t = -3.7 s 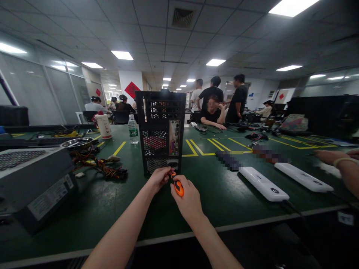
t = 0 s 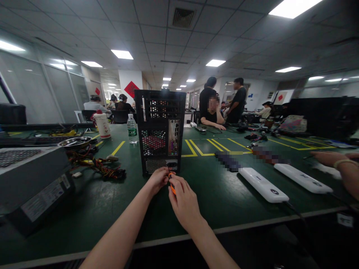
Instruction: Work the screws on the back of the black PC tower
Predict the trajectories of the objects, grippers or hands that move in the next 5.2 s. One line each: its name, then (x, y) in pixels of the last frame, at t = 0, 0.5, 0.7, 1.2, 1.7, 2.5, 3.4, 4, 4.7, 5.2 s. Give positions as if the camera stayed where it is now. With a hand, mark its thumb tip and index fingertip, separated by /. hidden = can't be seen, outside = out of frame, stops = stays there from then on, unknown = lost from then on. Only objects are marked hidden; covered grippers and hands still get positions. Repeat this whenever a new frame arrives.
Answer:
orange and black screwdriver: (172, 186) (171, 187) (174, 182) (175, 183) (176, 182) (182, 184) (187, 183) stops
right hand: (172, 189)/(168, 181) (172, 190)/(166, 179) (173, 187)/(171, 178) (174, 187)/(171, 179) (174, 187)/(174, 177) (182, 188)/(179, 181) (187, 187)/(184, 179) (185, 188)/(184, 179) (188, 185)/(188, 179) (187, 188)/(186, 182)

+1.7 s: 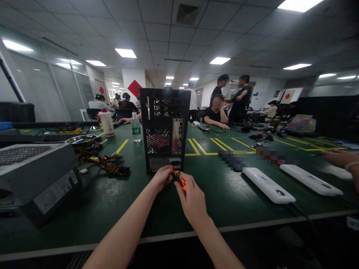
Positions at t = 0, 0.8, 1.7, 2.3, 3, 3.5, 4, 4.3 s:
orange and black screwdriver: (181, 180) (186, 182) (191, 182) (190, 181) (193, 181) (191, 182) (189, 179) (187, 180)
right hand: (178, 185)/(178, 176) (187, 187)/(183, 179) (191, 186)/(188, 178) (189, 186)/(189, 177) (192, 184)/(192, 178) (192, 186)/(190, 180) (190, 187)/(187, 185) (189, 189)/(185, 186)

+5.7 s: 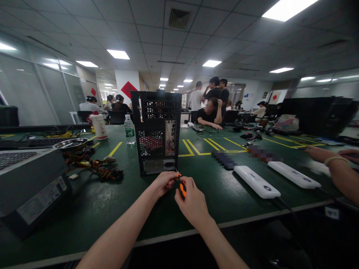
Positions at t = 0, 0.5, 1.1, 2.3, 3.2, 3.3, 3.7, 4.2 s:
orange and black screwdriver: (182, 186) (181, 183) (183, 181) (187, 180) stops
left hand: (179, 172)/(178, 177) (175, 170)/(177, 173) (170, 170)/(172, 168) stops
right hand: (180, 190)/(180, 180) (181, 187)/(178, 181) (182, 185)/(182, 179) (186, 182)/(189, 183) (186, 183)/(189, 180) (184, 184)/(187, 178) (186, 183)/(189, 179) (184, 184)/(186, 178)

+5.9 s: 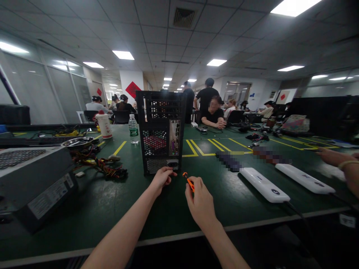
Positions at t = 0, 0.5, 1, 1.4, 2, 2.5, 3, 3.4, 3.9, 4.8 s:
orange and black screwdriver: (189, 182) (188, 183) (189, 182) (189, 181) (190, 180) (190, 182) (189, 182) (188, 183) (189, 182) (180, 182)
right hand: (189, 186)/(188, 181) (187, 187)/(187, 181) (190, 186)/(187, 180) (188, 185)/(187, 180) (190, 184)/(189, 180) (189, 186)/(188, 179) (188, 186)/(187, 180) (188, 187)/(186, 180) (189, 186)/(187, 179) (181, 187)/(178, 180)

